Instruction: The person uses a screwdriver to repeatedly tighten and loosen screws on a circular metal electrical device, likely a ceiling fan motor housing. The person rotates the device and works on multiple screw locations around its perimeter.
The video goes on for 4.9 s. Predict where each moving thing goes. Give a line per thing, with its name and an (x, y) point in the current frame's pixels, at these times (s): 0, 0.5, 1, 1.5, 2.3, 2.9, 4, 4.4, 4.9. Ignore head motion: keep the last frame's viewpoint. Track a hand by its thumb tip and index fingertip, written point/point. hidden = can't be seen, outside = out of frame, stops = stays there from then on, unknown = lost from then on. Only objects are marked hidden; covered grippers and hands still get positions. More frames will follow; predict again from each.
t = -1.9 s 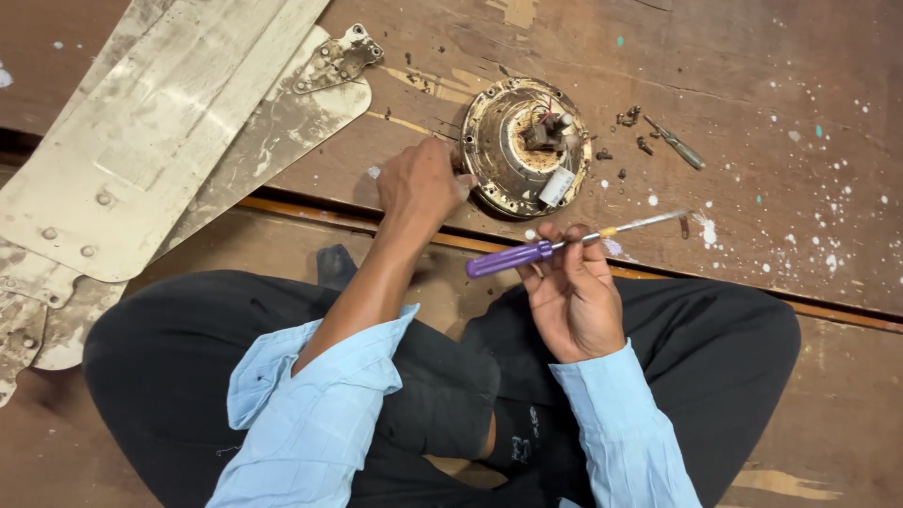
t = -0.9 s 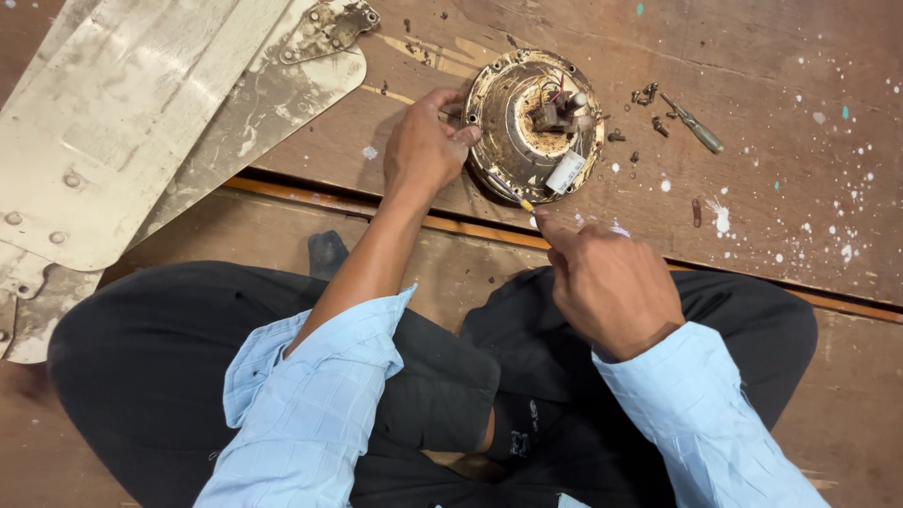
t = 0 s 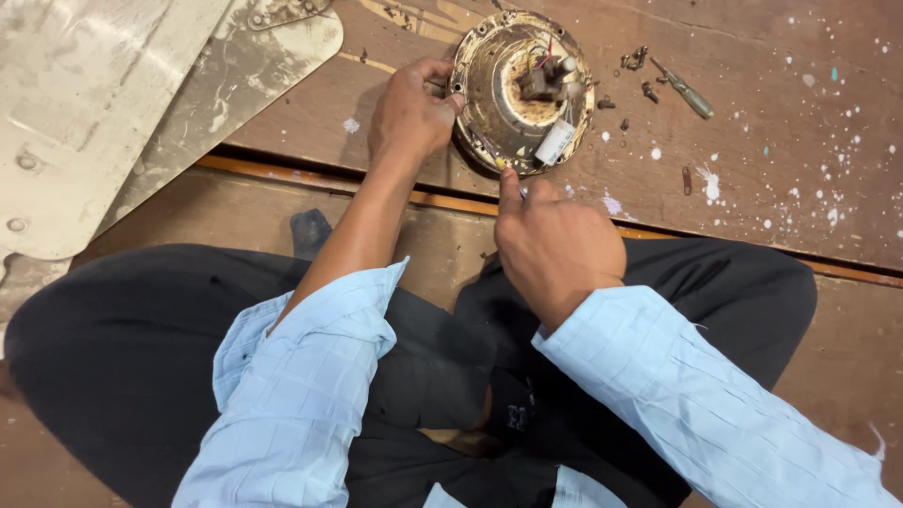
purple-handled screwdriver: (519, 185) (526, 208) (527, 185) (522, 195) (515, 175) (506, 230) (554, 207) (542, 194) (534, 191)
left hand: (460, 103)/(451, 75) (461, 98)/(448, 80) (459, 107)/(436, 72) (461, 97)/(444, 65) (453, 94)/(443, 70) (451, 85)/(445, 67) (464, 112)/(445, 77) (466, 107)/(452, 81) (469, 101)/(452, 76)
right hand: (525, 227)/(516, 176) (550, 254)/(536, 207) (546, 238)/(522, 173) (538, 242)/(522, 181) (527, 225)/(513, 164) (529, 264)/(511, 214) (572, 249)/(554, 206) (562, 238)/(541, 192) (562, 253)/(533, 184)

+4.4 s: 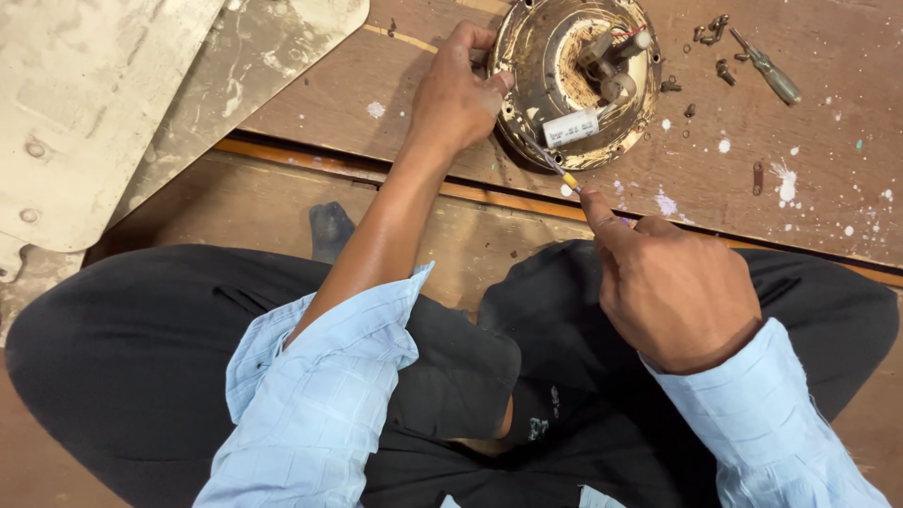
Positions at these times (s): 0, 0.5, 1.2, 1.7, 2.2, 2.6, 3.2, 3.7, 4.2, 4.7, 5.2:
purple-handled screwdriver: (588, 196) (580, 193) (581, 188) (575, 165) (581, 203) (593, 191) (577, 184) (566, 154) (603, 206) (580, 179) (611, 212)
left hand: (509, 84)/(496, 51) (513, 77)/(496, 46) (513, 71)/(496, 41) (506, 68)/(499, 54) (510, 66)/(491, 37) (508, 65)/(489, 42) (506, 59)/(489, 46) (485, 7)/(504, 77) (504, 52)/(497, 61) stops
right hand: (607, 249)/(588, 194) (606, 267)/(580, 185) (611, 263)/(581, 184) (599, 230)/(572, 155) (616, 263)/(584, 195) (619, 248)/(593, 181) (606, 262)/(583, 176) (590, 214)/(564, 139) (635, 277)/(605, 198) (604, 237)/(582, 168) (638, 283)/(608, 207)

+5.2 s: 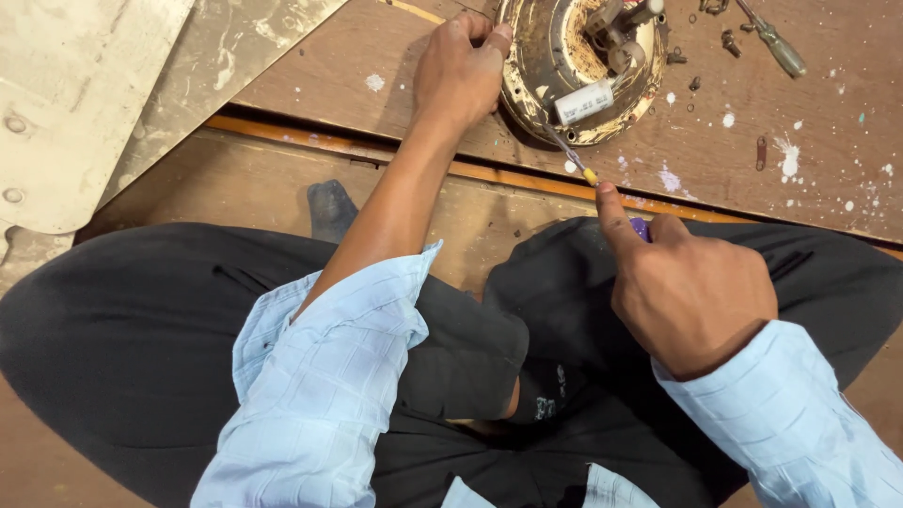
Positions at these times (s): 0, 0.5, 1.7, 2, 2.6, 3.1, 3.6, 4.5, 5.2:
purple-handled screwdriver: (607, 192) (592, 183) (589, 177) (578, 162) (601, 184) (559, 64) (558, 38) (538, 99) (533, 79)
round ceiling fan motor housing: (581, 58) (580, 61) (575, 58) (577, 56) (585, 53) (576, 48) (580, 40) (580, 36) (576, 32)
left hand: (502, 33)/(494, 39) (502, 29)/(492, 32) (503, 23)/(490, 28) (505, 24)/(492, 25) (502, 25)/(493, 24) (485, 11)/(492, 47) (494, 18)/(485, 29) stops
right hand: (634, 264)/(604, 187) (620, 249)/(594, 178) (614, 237)/(590, 166) (601, 221)/(579, 151) (624, 250)/(599, 173) (571, 121)/(564, 51) (563, 107)/(561, 47) (545, 155)/(538, 74) (543, 137)/(537, 60)

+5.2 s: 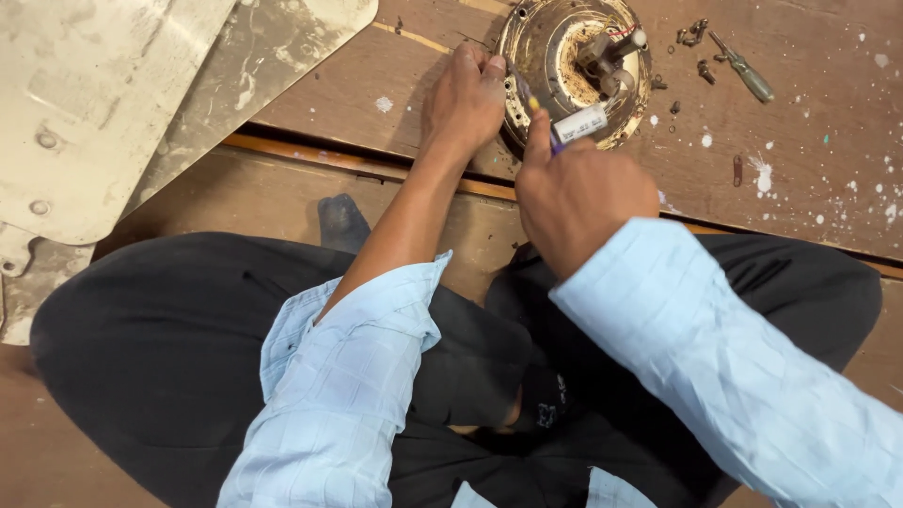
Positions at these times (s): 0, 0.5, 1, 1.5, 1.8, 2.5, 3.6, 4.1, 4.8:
purple-handled screwdriver: (542, 119) (544, 111) (546, 132) (549, 102) (541, 113) (549, 91) (626, 205) (615, 198) (572, 187)
round ceiling fan motor housing: (574, 75) (578, 77) (577, 75) (576, 77) (572, 71) (575, 74) (574, 100) (569, 88) (569, 87)
left hand: (496, 60)/(489, 79) (499, 60)/(491, 76) (497, 59)/(488, 72) (499, 60)/(482, 65) (496, 59)/(480, 67) (497, 65)/(481, 68) (515, 141)/(496, 159) (506, 93)/(482, 83) (512, 113)/(491, 125)
right hand: (552, 171)/(545, 101) (553, 166)/(549, 98) (552, 193)/(549, 124) (547, 163)/(545, 94) (549, 157)/(548, 87) (546, 143)/(548, 65) (638, 246)/(628, 204) (623, 244)/(612, 191) (586, 258)/(578, 176)

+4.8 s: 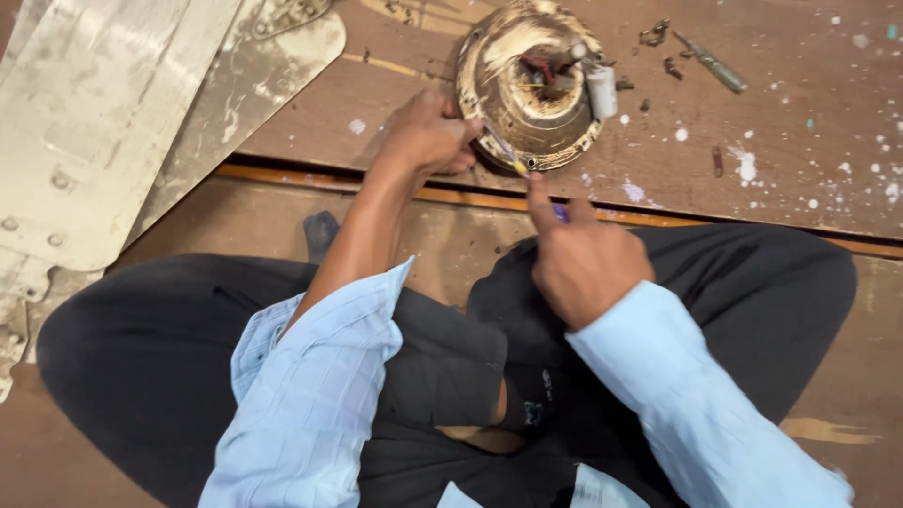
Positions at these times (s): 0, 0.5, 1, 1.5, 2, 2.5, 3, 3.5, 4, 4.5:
purple-handled screwdriver: (535, 183) (559, 211) (577, 226) (535, 184) (526, 193) (590, 215) (587, 223) (584, 222) (585, 216) (527, 184)
round ceiling fan motor housing: (533, 87) (538, 94) (538, 90) (535, 82) (529, 87) (511, 87) (518, 90) stops
left hand: (481, 119)/(466, 133) (483, 104)/(460, 129) (480, 99)/(466, 155) (475, 96)/(473, 158) (464, 87)/(463, 108) (472, 113)/(445, 149) (461, 105)/(443, 107) (461, 102)/(440, 101) (461, 101)/(445, 108) (454, 83)/(443, 90)
right hand: (556, 250)/(539, 172) (570, 265)/(560, 201) (585, 272)/(574, 214) (550, 251)/(540, 175) (544, 251)/(533, 180) (602, 269)/(591, 208) (601, 274)/(586, 214) (600, 272)/(583, 213) (606, 267)/(582, 210) (552, 241)/(530, 178)

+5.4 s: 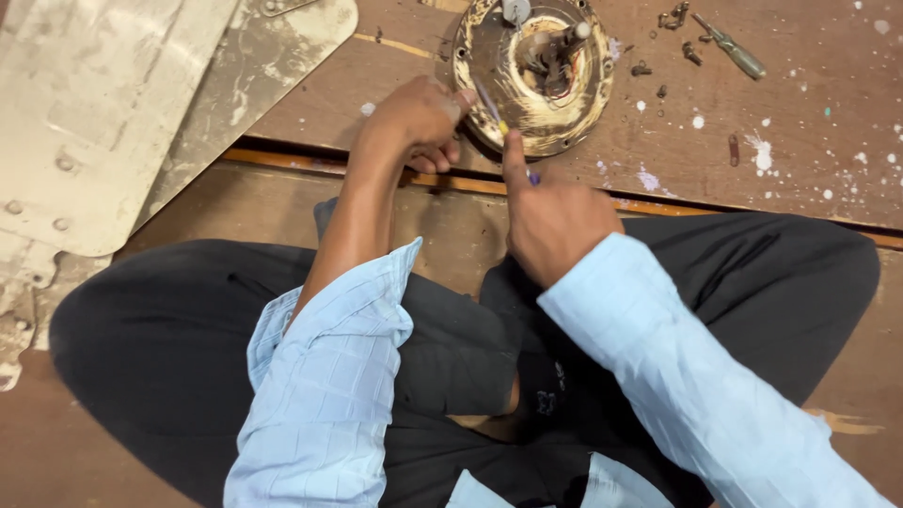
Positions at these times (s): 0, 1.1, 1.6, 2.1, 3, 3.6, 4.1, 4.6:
purple-handled screwdriver: (514, 144) (570, 220) (520, 169) (518, 166) (511, 170) (567, 202) (578, 195) (579, 192)
left hand: (473, 88)/(455, 135) (468, 87)/(450, 87) (468, 88)/(450, 90) (475, 104)/(446, 118) (460, 91)/(448, 106) (467, 90)/(438, 111) (469, 92)/(441, 110) (472, 90)/(446, 112)
right hand: (533, 204)/(522, 132) (576, 259)/(566, 207) (536, 236)/(522, 159) (533, 239)/(522, 159) (519, 234)/(520, 155) (584, 259)/(571, 189) (597, 242)/(579, 182) (602, 237)/(580, 180)

